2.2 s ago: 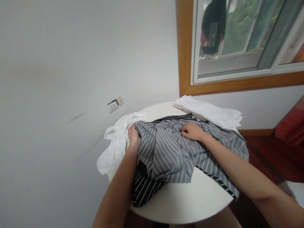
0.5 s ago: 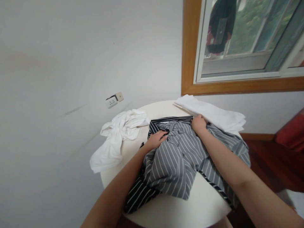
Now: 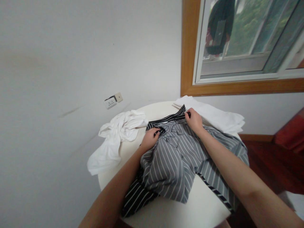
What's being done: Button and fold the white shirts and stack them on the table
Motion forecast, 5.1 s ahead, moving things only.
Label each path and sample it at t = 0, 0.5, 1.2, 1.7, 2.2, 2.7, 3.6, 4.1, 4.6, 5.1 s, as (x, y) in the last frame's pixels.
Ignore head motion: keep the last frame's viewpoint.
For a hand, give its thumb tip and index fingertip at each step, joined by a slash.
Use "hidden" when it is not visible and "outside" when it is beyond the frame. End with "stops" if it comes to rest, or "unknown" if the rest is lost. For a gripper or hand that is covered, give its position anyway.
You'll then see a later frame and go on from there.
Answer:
left hand: (159, 133)/(161, 131) (163, 137)/(165, 133) (160, 131)/(162, 130) (160, 126)/(161, 123) (158, 118)/(158, 116) (163, 129)/(162, 121) (161, 128)/(163, 126) (167, 130)/(162, 125) stops
right hand: (186, 113)/(186, 113) (166, 133)/(162, 131) (169, 131)/(167, 130) (172, 126)/(170, 127) (172, 115)/(172, 115) (171, 127)/(165, 123) (183, 140)/(184, 139) (169, 148)/(167, 151) (178, 133)/(177, 131) (186, 116)/(188, 120)

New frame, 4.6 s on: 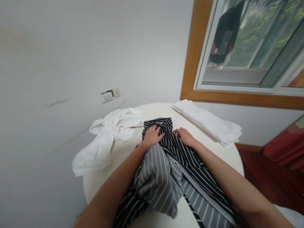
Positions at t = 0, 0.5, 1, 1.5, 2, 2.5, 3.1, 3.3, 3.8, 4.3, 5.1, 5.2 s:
black striped shirt: (172, 165) (174, 164) (174, 164) (174, 164) (175, 163) (174, 164) (175, 163) (175, 164) (177, 163) stops
left hand: (164, 134)/(160, 127) (164, 134)/(161, 128) (165, 135)/(161, 128) (165, 134)/(161, 128) (164, 134)/(161, 127) (164, 134)/(161, 128) (164, 134)/(161, 127) (164, 134)/(161, 127) (165, 134)/(161, 127) (164, 134)/(161, 127) (157, 133)/(154, 134) (155, 139)/(151, 139)
right hand: (176, 137)/(175, 135) (186, 120)/(187, 125) (191, 120)/(189, 120) (191, 139)/(190, 138) (196, 117)/(197, 119) (198, 111)/(198, 109) (198, 118)/(200, 119) (198, 105)/(200, 105) (197, 112)/(197, 109) (175, 134)/(176, 128) (179, 130)/(179, 127) (178, 129)/(177, 126)

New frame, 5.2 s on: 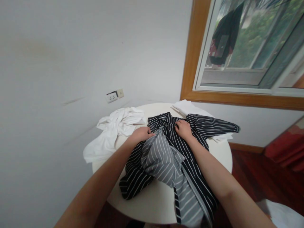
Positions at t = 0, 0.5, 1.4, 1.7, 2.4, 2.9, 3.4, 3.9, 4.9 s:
left hand: (154, 134)/(150, 134) (152, 137)/(151, 138) (158, 138)/(155, 141) (158, 130)/(156, 133) (156, 145)/(158, 143) (182, 174)/(195, 155) (153, 137)/(146, 138) (134, 120)/(134, 120) (129, 116)/(128, 117)
right hand: (175, 126)/(174, 123) (162, 134)/(159, 130) (168, 129)/(166, 128) (168, 128)/(166, 128) (169, 129)/(166, 128) (170, 129)/(166, 128) (172, 126)/(167, 124) (171, 134)/(167, 134) (168, 130)/(173, 134)

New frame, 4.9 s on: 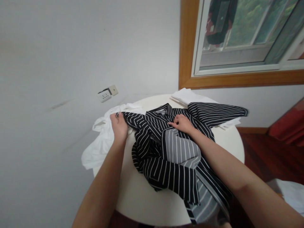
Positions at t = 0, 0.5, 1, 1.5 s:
left hand: (124, 113)/(123, 115) (141, 126)/(129, 120) (136, 123)/(138, 113) (121, 111)/(119, 114)
right hand: (169, 123)/(175, 127) (168, 127)/(174, 129) (169, 127)/(174, 129) (165, 132)/(163, 129)

